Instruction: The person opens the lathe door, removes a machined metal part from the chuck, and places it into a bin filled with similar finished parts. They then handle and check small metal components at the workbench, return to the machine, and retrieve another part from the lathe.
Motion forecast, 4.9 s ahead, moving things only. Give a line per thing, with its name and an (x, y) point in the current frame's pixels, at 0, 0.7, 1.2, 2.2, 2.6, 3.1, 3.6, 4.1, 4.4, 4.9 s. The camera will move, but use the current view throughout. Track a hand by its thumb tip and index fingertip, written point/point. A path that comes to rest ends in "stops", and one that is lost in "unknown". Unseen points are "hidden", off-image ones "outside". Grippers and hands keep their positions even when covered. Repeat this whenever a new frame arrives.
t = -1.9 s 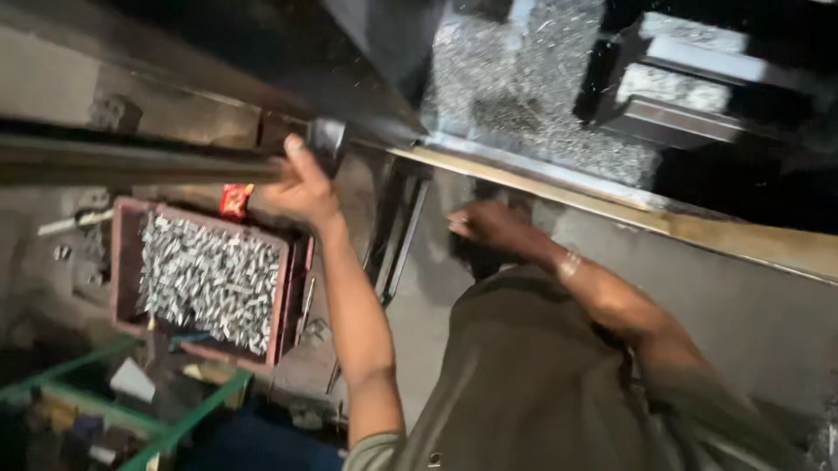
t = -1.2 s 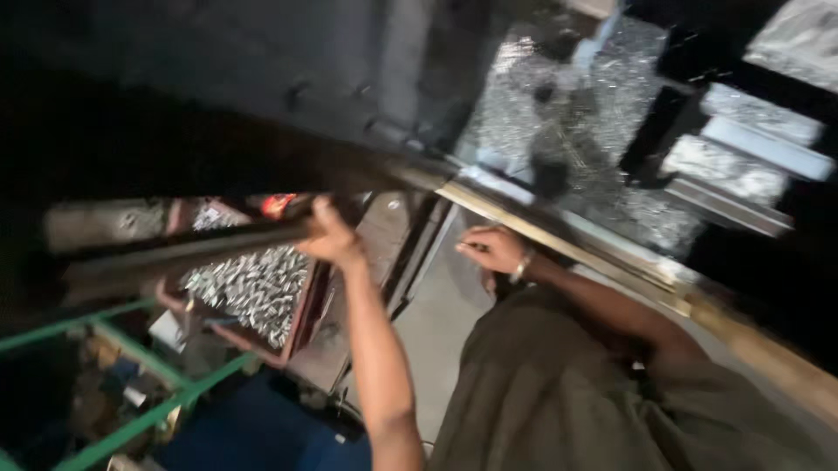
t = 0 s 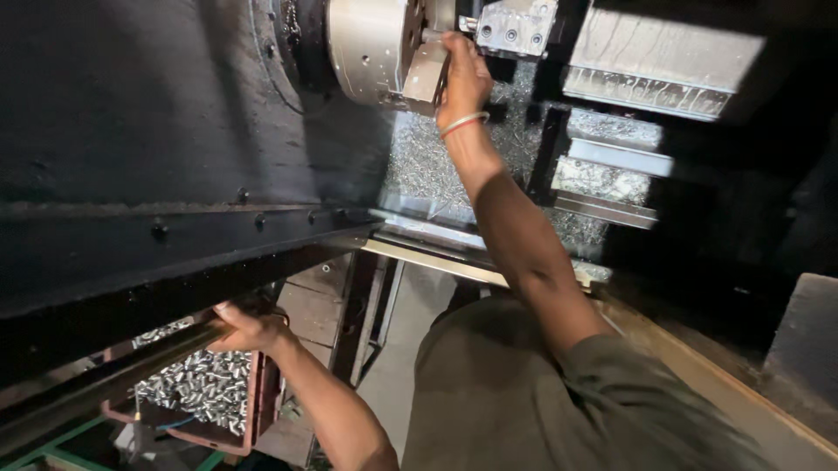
black sliding lathe door: (138, 321) (189, 285) (180, 247) (363, 163) (424, 168) (539, 183) (539, 183) hidden hidden hidden
small metal workpiece: (439, 37) (461, 9) hidden hidden hidden hidden hidden hidden hidden hidden
left hand: (226, 304)/(202, 305) (234, 285)/(179, 309) (224, 277)/(217, 274) (509, 316)/(488, 312) (664, 367)/(641, 345) (553, 432)/(554, 393) outside outside outside outside
right hand: (459, 31)/(454, 32) (470, 8)/(465, 26) (476, 37)/(476, 31) outside (758, 436)/(784, 432) (584, 463)/(586, 460) (481, 398)/(483, 389) (376, 465)/(382, 450) outside outside

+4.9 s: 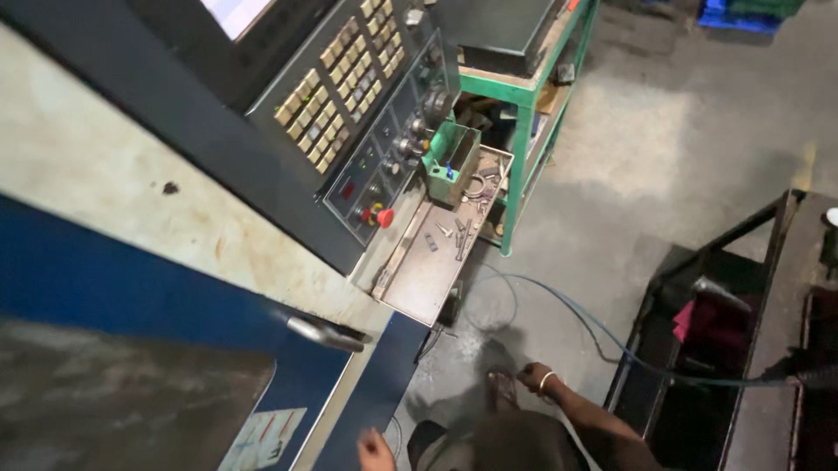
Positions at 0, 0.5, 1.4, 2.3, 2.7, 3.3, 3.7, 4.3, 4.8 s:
blue sliding lathe door: (151, 366) (146, 346) (148, 336) (159, 352) (163, 347) (155, 355) (159, 356) (152, 373) (156, 370)
left hand: (379, 409)/(365, 410) (361, 333)/(367, 336) (386, 344)/(359, 329) (386, 346)/(349, 331) (383, 340)/(344, 324) (376, 341)/(345, 321) (376, 345)/(339, 326) (372, 347)/(344, 328) (371, 349)/(345, 329)
right hand: (507, 373)/(513, 378) (510, 396)/(522, 399) (496, 441)/(505, 443) (493, 457)/(505, 455) (499, 456)/(501, 448) (499, 436)/(508, 438) (497, 442)/(501, 438) (494, 429)/(503, 429) (493, 425)/(505, 430)

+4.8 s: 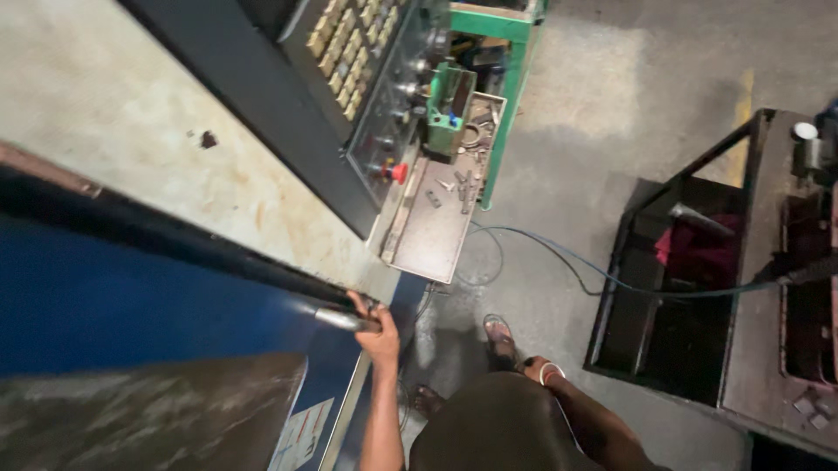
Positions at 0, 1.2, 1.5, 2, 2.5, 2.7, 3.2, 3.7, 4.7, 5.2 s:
blue sliding lathe door: (157, 360) (218, 329) (219, 331) (218, 331) (219, 333) (219, 333) (223, 336) (223, 336) (225, 333) (229, 329)

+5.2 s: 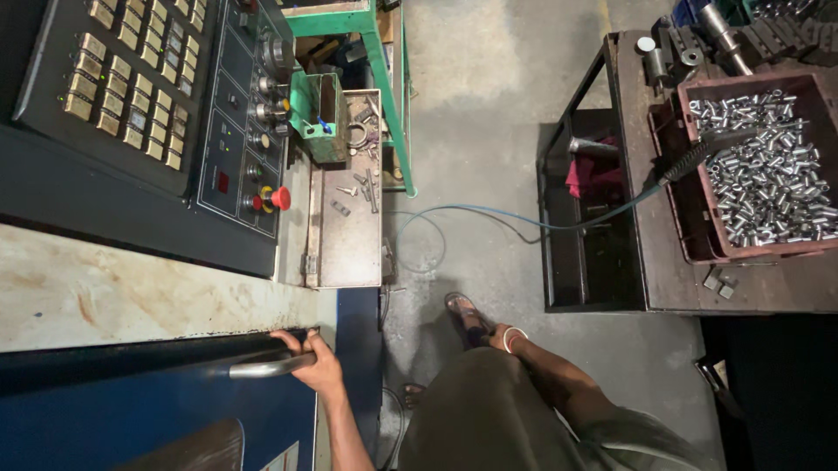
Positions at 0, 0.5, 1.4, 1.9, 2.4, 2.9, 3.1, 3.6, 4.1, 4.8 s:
blue sliding lathe door: (151, 416) (148, 410) (184, 373) (189, 362) (234, 331) (204, 369) (204, 374) (228, 411) outside outside
left hand: (312, 333)/(275, 327) (312, 332)/(276, 327) (313, 324)/(273, 319) (312, 323)/(273, 317) (300, 321)/(260, 313) (306, 334)/(275, 320) (307, 336)/(281, 321) (307, 376)/(283, 363) outside/(307, 464) outside
right hand: (473, 338)/(484, 336) (471, 338)/(483, 333) (464, 342)/(471, 335) (476, 341)/(482, 338) (481, 342)/(496, 342) (489, 348)/(497, 347) (492, 350)/(498, 349) (486, 361)/(496, 361) (413, 366)/(421, 360) outside

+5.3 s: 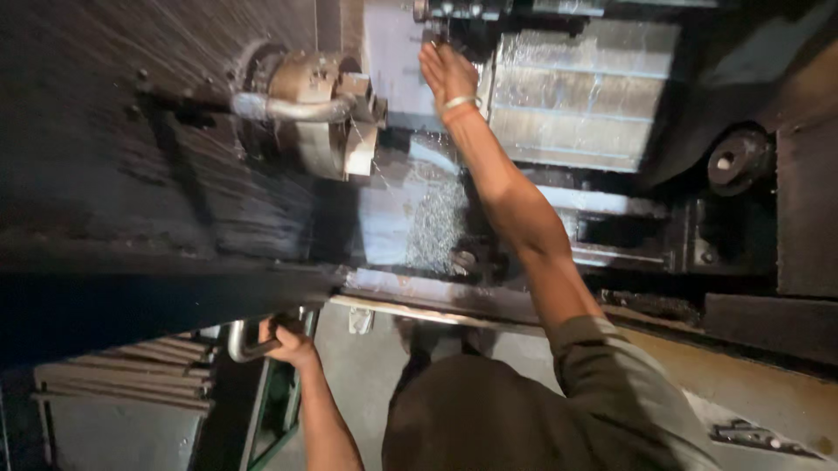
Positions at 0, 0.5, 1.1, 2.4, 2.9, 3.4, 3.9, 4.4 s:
blue sliding lathe door: (131, 307) (108, 297) hidden hidden hidden hidden (184, 240) (141, 258)
small machined metal part: (433, 42) (462, 265) outside outside outside outside hidden hidden
small metal cylinder blank: hidden hidden hidden hidden outside outside (492, 399) (407, 345)
left hand: (278, 321)/(277, 310) (274, 318)/(270, 307) (285, 279)/(287, 277) unknown
right hand: (434, 21)/(427, 23) (459, 270)/(466, 260) outside outside outside outside (480, 387)/(487, 381) (398, 357)/(397, 342)

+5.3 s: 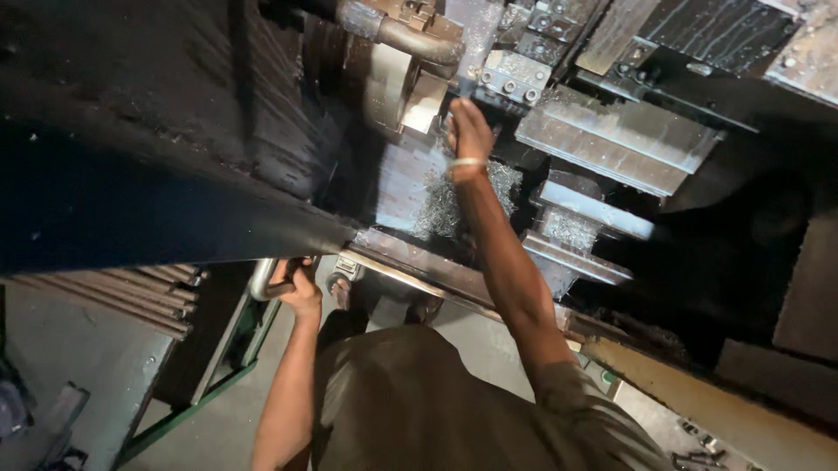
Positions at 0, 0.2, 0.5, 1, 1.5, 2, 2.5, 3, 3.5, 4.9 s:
blue sliding lathe door: (138, 209) (141, 228) (165, 255) (185, 251) (178, 234) (191, 218) (193, 159) (405, 178) (585, 190) outside
small metal cylinder blank: (457, 101) (450, 84) (455, 84) (462, 85) (462, 81) (463, 82) hidden hidden hidden hidden
left hand: (299, 264)/(302, 250) (298, 266)/(301, 251) (297, 269)/(303, 258) (301, 268)/(301, 256) (308, 265)/(308, 258) (302, 267)/(308, 256) (336, 279)/(337, 292) (463, 348)/(450, 346) (603, 408)/(594, 403) outside
right hand: (456, 100)/(460, 92) (448, 80)/(453, 72) (458, 79)/(459, 73) (466, 79)/(464, 73) (469, 79)/(467, 73) (466, 73)/(461, 71) (563, 358)/(566, 348) outside outside outside

